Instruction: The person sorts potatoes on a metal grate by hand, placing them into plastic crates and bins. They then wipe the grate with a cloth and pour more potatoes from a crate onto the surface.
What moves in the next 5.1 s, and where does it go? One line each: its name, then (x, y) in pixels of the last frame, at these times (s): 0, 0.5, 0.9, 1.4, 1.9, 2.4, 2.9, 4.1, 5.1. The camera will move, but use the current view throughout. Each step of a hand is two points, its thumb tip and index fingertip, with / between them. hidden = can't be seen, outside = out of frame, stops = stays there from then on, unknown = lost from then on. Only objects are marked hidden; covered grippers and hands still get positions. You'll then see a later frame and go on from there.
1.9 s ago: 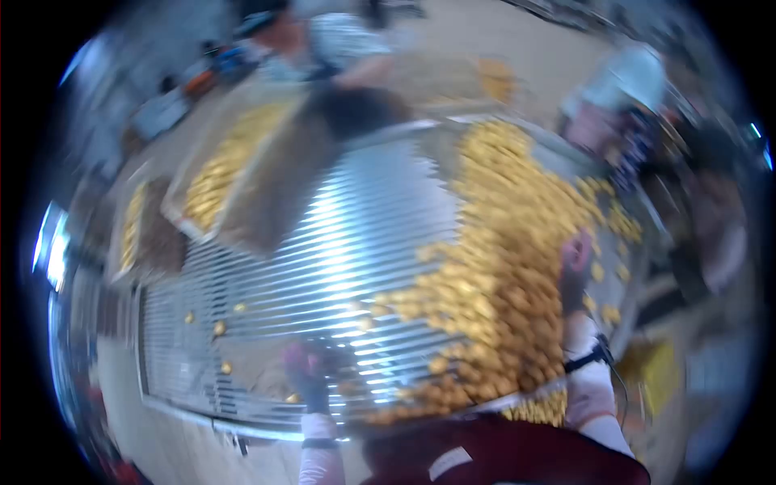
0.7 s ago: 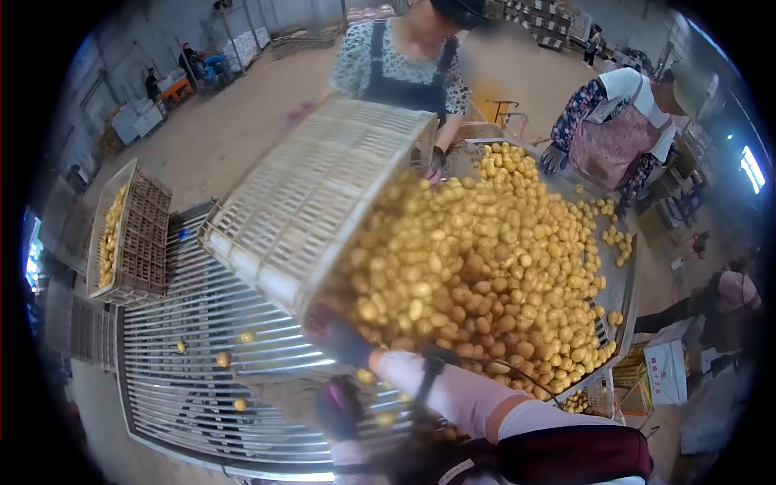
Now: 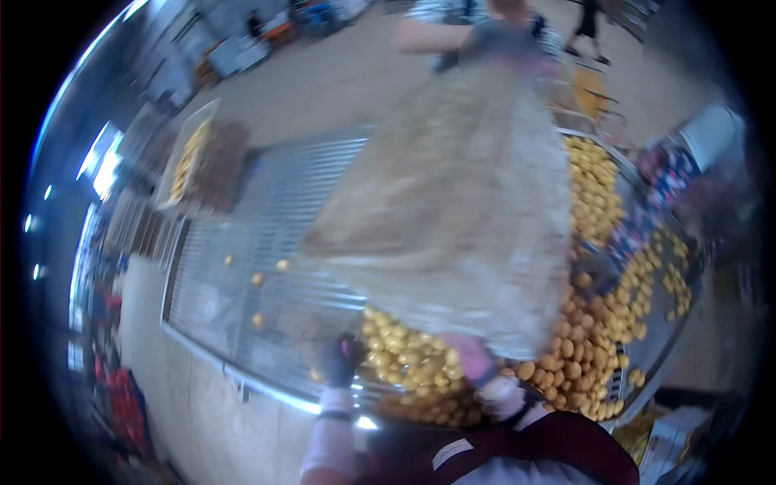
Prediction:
large beige plastic crate: (455, 212) (529, 172) (522, 150) (488, 78) (488, 78) (488, 78) hidden hidden hidden
left hand: (349, 340)/(350, 337) (337, 357)/(334, 351) (249, 305)/(242, 300) (335, 288)/(338, 268) (268, 250)/(263, 247) (407, 309)/(403, 280) (492, 368)/(494, 336) (526, 298)/(536, 274) (492, 338)/(491, 311)
right hand: (452, 349)/(442, 336) (595, 293)/(575, 292) (605, 257)/(596, 259) (460, 309)/(476, 279) (444, 299)/(460, 276) (482, 327)/(491, 314) (557, 330)/(566, 325) (555, 298)/(559, 280) (612, 363)/(629, 346)

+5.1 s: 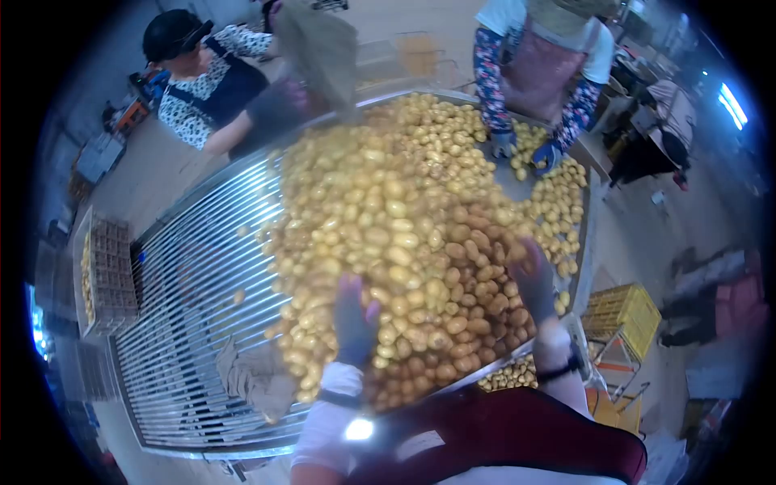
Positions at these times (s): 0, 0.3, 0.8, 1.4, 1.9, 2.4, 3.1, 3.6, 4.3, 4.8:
brown wiping cloth: (257, 378) (257, 378) hidden hidden hidden (250, 381) (225, 365) (323, 334) (243, 395) (249, 375)
handful of yellow potatoes: hidden hidden (437, 268) (469, 333) (549, 448) hidden hidden hidden hidden hidden
left hand: (377, 303)/(360, 279) (433, 283)/(435, 262) (442, 279)/(435, 263) (468, 326)/(470, 305) (525, 449)/(546, 442) (273, 361)/(249, 354) (208, 400)/(203, 382) (222, 352)/(219, 335) unknown
right hand: (511, 265)/(520, 241) (557, 366)/(572, 343) (444, 252)/(445, 249) (468, 343)/(470, 316) (562, 450)/(559, 438) (549, 414)/(548, 413) (305, 387)/(287, 360) (370, 337)/(368, 314) (378, 342)/(364, 327) (676, 214)/(666, 165)

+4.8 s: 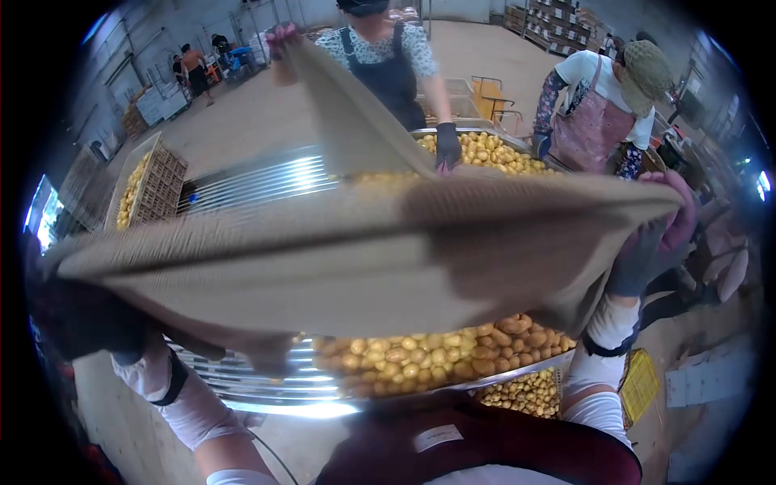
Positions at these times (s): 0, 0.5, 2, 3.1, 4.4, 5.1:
brown wiping cloth: (364, 255) (418, 277) (364, 251) (352, 253) (378, 284) (384, 276)
left hand: (63, 275)/(59, 253) (394, 284)/(380, 258) (360, 257)/(345, 241) (332, 299)/(327, 296) (390, 316)/(376, 289) (389, 314)/(382, 290)
right hand: (656, 199)/(653, 176) (461, 279)/(465, 253) (371, 237)/(370, 240) (410, 233)/(413, 229) (418, 328)/(427, 306) (404, 310)/(409, 293)

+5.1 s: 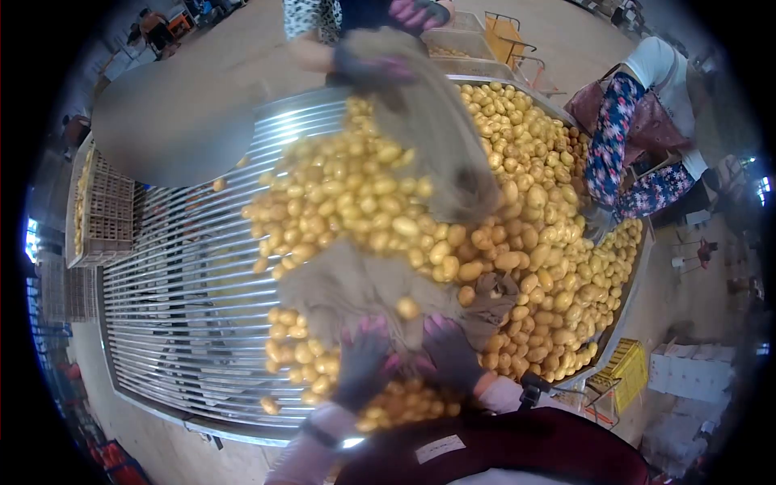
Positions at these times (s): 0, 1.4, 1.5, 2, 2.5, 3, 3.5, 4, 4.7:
brown wiping cloth: (388, 301) (523, 322) (500, 312) (501, 290) (483, 299) (483, 302) (464, 281) (486, 290) (547, 275)
left hand: (395, 347)/(384, 316) (431, 375)/(432, 355) (445, 363)/(447, 343) (461, 324)/(464, 301) (466, 331)/(460, 307) (478, 321)/(474, 310) (475, 324)/(471, 314) (469, 331)/(463, 323) (501, 307)/(501, 288)
right hand: (416, 353)/(421, 328) (656, 264)/(682, 252) (601, 277)/(625, 261) (573, 246)/(583, 235) (530, 249)/(536, 235) (501, 256)/(502, 240) (493, 203)/(497, 195) (512, 226)/(517, 207) (635, 257)/(636, 241)

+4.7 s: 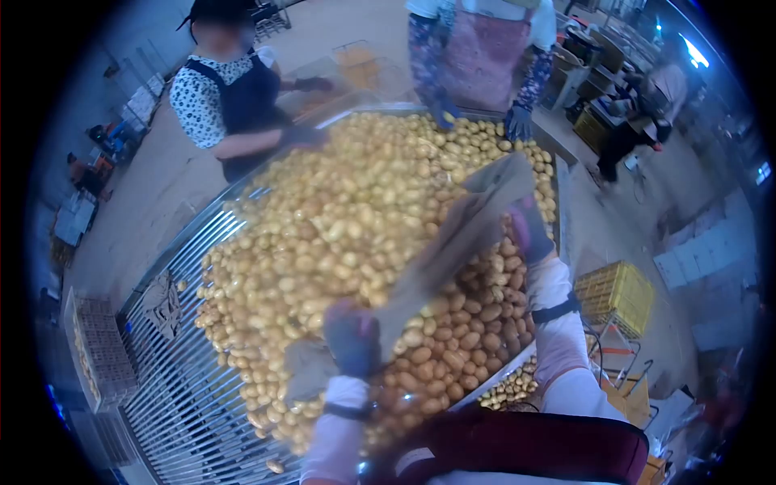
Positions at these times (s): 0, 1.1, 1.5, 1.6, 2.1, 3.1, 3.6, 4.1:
brown wiping cloth: (424, 269) (427, 303) (418, 298) (416, 297) (385, 311) (216, 410) stops
left hand: (372, 321)/(360, 306) (413, 355)/(396, 330) (414, 349)/(402, 332) (412, 352)/(402, 339) (306, 403)/(283, 367) (273, 405)/(256, 391) (332, 345)/(322, 331) (323, 375)/(313, 364)
right hand: (501, 203)/(497, 185) (431, 311)/(438, 284) (427, 255)/(432, 241) (426, 274)/(429, 261) (469, 305)/(474, 290) (419, 309)/(415, 294) (410, 296)/(405, 282) (383, 335)/(390, 314)

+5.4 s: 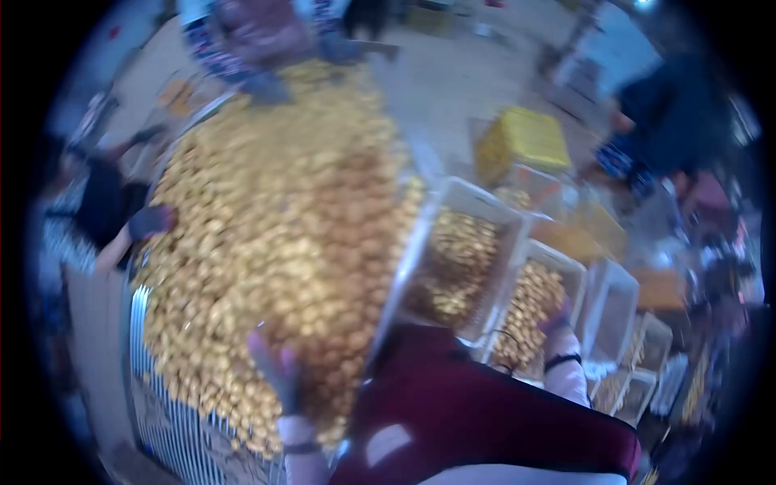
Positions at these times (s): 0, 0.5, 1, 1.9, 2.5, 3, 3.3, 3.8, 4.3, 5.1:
handful of yellow potatoes: hidden hidden hidden hidden (248, 207) (305, 239) (342, 290) hidden hidden hidden
left hand: (284, 348)/(255, 334) (320, 331)/(294, 316) (319, 330)/(297, 314) (316, 329)/(295, 312) (266, 308)/(252, 298) (234, 283)/(225, 271) (346, 294)/(331, 271) (242, 364)/(223, 356) (295, 366)/(277, 357) (316, 349)/(303, 341)
right hand: (560, 287)/(547, 282) (344, 226)/(338, 197) (277, 196)/(280, 179) (254, 194)/(255, 187) (250, 213)/(249, 207) (296, 222)/(275, 225) (348, 253)/(323, 266) (557, 270)/(554, 271) (302, 273)/(285, 252) (269, 301)/(258, 294)

